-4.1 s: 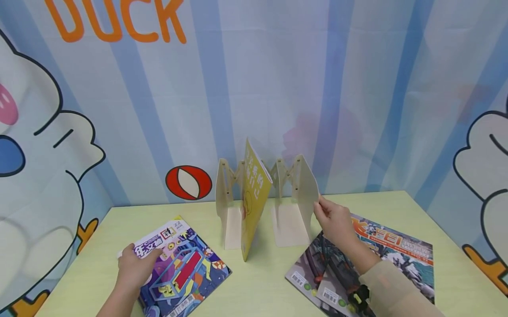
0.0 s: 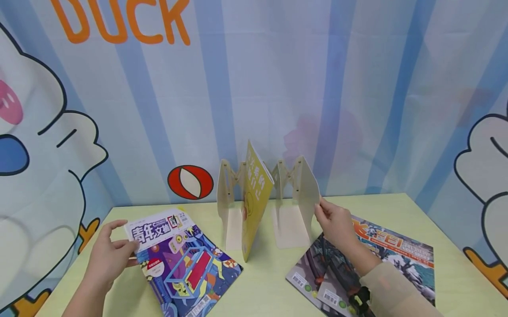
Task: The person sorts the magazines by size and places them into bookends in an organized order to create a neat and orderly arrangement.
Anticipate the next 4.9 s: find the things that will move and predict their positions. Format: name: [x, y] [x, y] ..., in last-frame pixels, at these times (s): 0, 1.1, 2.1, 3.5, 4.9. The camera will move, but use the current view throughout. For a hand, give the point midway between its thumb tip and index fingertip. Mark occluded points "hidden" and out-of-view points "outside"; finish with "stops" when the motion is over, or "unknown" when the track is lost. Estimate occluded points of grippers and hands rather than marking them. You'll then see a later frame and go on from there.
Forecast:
magazine with purple cartoon cover and yellow back: [185, 262] [186, 259] [189, 256] [195, 247] [187, 241]
left hand: [139, 225] [144, 220] [148, 216] [156, 214] [149, 217]

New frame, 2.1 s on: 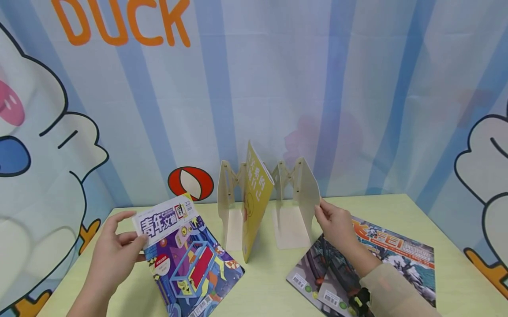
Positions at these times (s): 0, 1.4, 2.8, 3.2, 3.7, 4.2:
magazine with purple cartoon cover and yellow back: [189, 257] [196, 248] [188, 241] [195, 242] [202, 239] [204, 237]
left hand: [149, 217] [157, 215] [150, 218] [154, 217] [164, 214] [170, 212]

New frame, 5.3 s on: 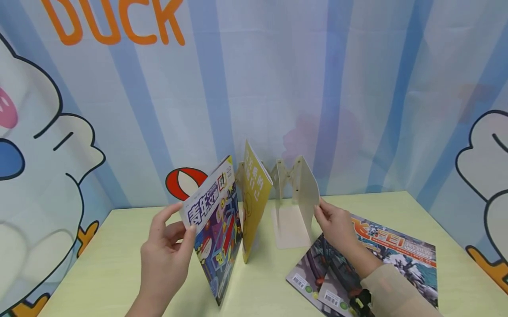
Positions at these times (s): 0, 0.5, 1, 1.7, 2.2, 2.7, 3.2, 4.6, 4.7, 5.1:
magazine with purple cartoon cover and yellow back: [216, 229] [222, 224] [226, 220] [232, 212] [236, 209] [240, 207] [241, 205] [245, 197] [245, 198] [248, 191]
left hand: [192, 211] [203, 211] [213, 209] [222, 206] [229, 203] [233, 199] [235, 196] [243, 190] [245, 191] [251, 195]

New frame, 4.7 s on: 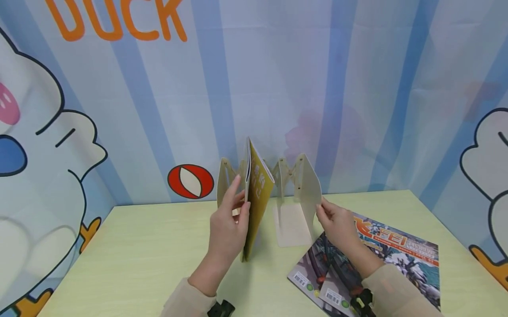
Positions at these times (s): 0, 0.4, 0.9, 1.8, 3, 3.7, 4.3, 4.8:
magazine with robot cover and dark purple back: [387, 268] [387, 268] [387, 268] [387, 268] [387, 268] [387, 268] [387, 268] [374, 271]
left hand: [247, 189] [253, 193] [257, 194] [259, 196] [234, 194] [222, 189] [222, 183] [222, 184]
right hand: [311, 198] [311, 197] [311, 198] [310, 197] [325, 197] [335, 199] [340, 204] [341, 211]

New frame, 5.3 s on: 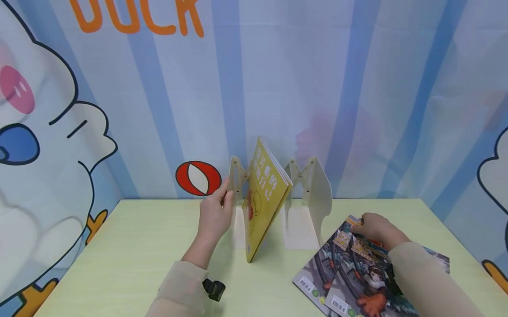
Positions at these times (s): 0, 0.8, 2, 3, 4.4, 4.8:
magazine with robot cover and dark purple back: [386, 278] [387, 280] [385, 281] [368, 268] [375, 257] [377, 255]
right hand: [348, 221] [353, 220] [364, 208] [369, 201] [378, 195] [383, 193]

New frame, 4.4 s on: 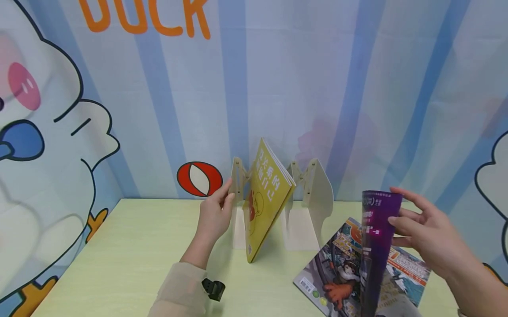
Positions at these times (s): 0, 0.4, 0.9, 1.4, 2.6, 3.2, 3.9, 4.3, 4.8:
magazine with robot cover and dark purple back: [376, 257] [379, 254] [380, 251] [380, 248] [361, 244] [354, 238] [345, 234] [343, 230] [337, 224]
right hand: [379, 197] [384, 195] [391, 194] [400, 190] [391, 194] [381, 197] [372, 193] [368, 190] [362, 185]

